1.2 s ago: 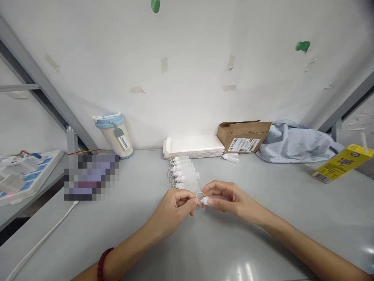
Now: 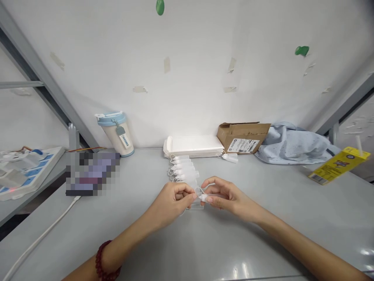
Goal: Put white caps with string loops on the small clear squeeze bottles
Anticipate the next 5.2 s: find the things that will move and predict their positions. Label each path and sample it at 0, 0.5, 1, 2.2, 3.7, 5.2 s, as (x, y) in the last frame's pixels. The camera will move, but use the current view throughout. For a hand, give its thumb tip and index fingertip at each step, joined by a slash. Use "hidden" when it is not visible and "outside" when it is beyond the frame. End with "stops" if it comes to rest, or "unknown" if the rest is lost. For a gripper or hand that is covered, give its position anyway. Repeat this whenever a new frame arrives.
small clear squeeze bottle with white cap: (209, 197) (210, 201) (208, 189) (182, 160) stops
small clear squeeze bottle with white cap: (231, 158) (231, 158) (231, 158) (230, 158) (221, 162) (209, 180)
left hand: (198, 196)/(197, 204) (199, 201)/(199, 211) (194, 187)/(192, 197) (171, 163)/(172, 159) (182, 175)/(184, 172) (193, 182)/(190, 194)
right hand: (208, 197)/(204, 192) (209, 201)/(205, 194) (212, 185)/(207, 180) (232, 165)/(228, 161) (226, 164)/(220, 164) (215, 182)/(207, 181)

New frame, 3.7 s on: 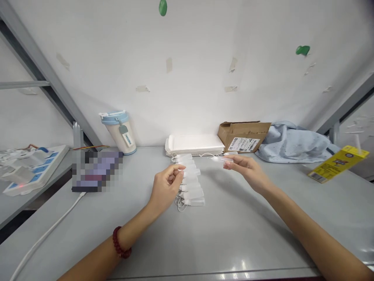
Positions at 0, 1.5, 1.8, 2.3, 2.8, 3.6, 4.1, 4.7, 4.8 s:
small clear squeeze bottle with white cap: (222, 160) (210, 177) (211, 177) (210, 179) (209, 183) (210, 178) (208, 178) (181, 154) (183, 155)
left hand: (184, 172)/(186, 170) (194, 178)/(192, 190) (194, 178)/(192, 189) (193, 178)/(191, 190) (195, 183)/(194, 193) (195, 179)/(194, 184) (192, 177)/(191, 182) (172, 157)/(171, 161) (174, 158)/(172, 162)
right hand: (227, 162)/(221, 162) (216, 178)/(208, 177) (216, 178)/(208, 177) (216, 180)/(208, 181) (212, 185)/(206, 185) (214, 180)/(208, 179) (214, 177)/(210, 168) (231, 161)/(230, 152) (230, 161)/(230, 152)

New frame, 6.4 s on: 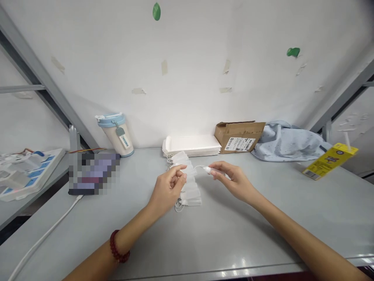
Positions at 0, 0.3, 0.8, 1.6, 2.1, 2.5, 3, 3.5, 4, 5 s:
small clear squeeze bottle with white cap: (213, 170) (209, 177) (212, 175) (209, 180) (206, 182) (205, 183) (205, 183) (205, 182) (192, 172) (176, 157)
left hand: (185, 175)/(187, 168) (192, 180)/(193, 182) (192, 178)/(192, 187) (193, 179)/(191, 191) (195, 182)/(192, 192) (197, 183)/(191, 195) (196, 183)/(193, 195) (195, 183)/(194, 191) (180, 173)/(179, 178) (167, 171)/(167, 179)
right hand: (213, 171)/(208, 170) (210, 178)/(206, 176) (211, 177)/(207, 174) (208, 182)/(204, 179) (206, 183)/(201, 181) (206, 184)/(200, 183) (206, 184)/(200, 182) (206, 185)/(200, 181) (214, 174)/(209, 165) (214, 151)/(210, 149)

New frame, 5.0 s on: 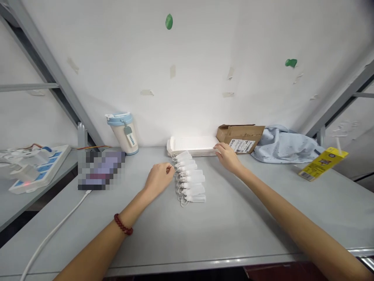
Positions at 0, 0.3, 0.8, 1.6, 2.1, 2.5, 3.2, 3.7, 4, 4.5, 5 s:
small clear squeeze bottle with white cap: (183, 155) (183, 155) (183, 155) (183, 155) (183, 155) (183, 155) (183, 155) (183, 156) (186, 155) (197, 158) (202, 162)
white paper envelope: (194, 143) (193, 142) (194, 138) (197, 152) (224, 169) (225, 167) (227, 163) (228, 162) (228, 163) (228, 163) (225, 163)
left hand: (173, 169)/(172, 176) (171, 166)/(171, 175) (168, 155)/(170, 162) (173, 161)/(175, 159) (201, 178)/(200, 192) (195, 171)/(193, 185) (167, 163)/(170, 161) (170, 163)/(175, 160) (175, 160)/(179, 156) (185, 168)/(189, 156) (190, 172)/(197, 163)
right hand: (217, 152)/(212, 150) (212, 148)/(210, 148) (219, 145)/(215, 147) (220, 165)/(216, 161) (213, 186)/(212, 159) (216, 179)/(211, 161) (221, 164)/(218, 154) (220, 166)/(216, 156) stops

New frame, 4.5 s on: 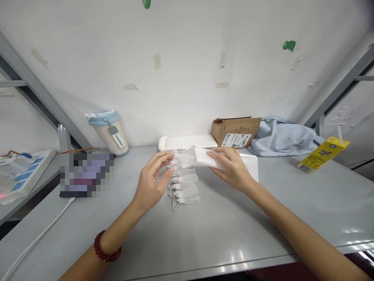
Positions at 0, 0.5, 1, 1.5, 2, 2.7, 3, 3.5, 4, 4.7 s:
small clear squeeze bottle with white cap: (175, 157) (175, 157) (175, 157) (178, 158) (182, 163) (184, 161) hidden hidden hidden hidden
white paper envelope: (220, 160) (218, 161) (219, 161) (221, 160) (219, 162) (217, 162) (218, 163) (216, 168) (209, 174) (210, 161)
left hand: (173, 168)/(177, 155) (179, 173)/(186, 162) (164, 165)/(167, 158) (166, 162)/(171, 155) (174, 171)/(179, 160) (175, 175)/(182, 162) (179, 177)/(186, 165) (181, 178)/(190, 172) (185, 174)/(185, 175) (171, 160)/(173, 165)
right hand: (213, 164)/(208, 154) (212, 166)/(206, 154) (213, 164)/(209, 153) (213, 165)/(209, 153) (212, 166)/(208, 154) (212, 167)/(207, 156) (212, 167)/(208, 156) (210, 172)/(204, 160) (208, 180)/(200, 166) (214, 168)/(207, 153)

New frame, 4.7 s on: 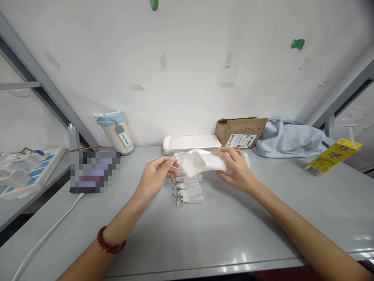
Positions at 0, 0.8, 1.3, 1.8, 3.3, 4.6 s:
white paper envelope: (215, 162) (223, 159) (223, 158) (221, 160) (207, 178) (226, 166)
left hand: (176, 160)/(178, 165) (171, 164)/(176, 162) (173, 164)/(176, 164) (171, 160)/(171, 159) (190, 175)/(187, 179) (197, 182)/(212, 176)
right hand: (219, 168)/(212, 153) (221, 165)/(216, 150) (221, 165)/(215, 151) (220, 167)/(214, 153) (211, 181)/(200, 166) (221, 175)/(203, 167)

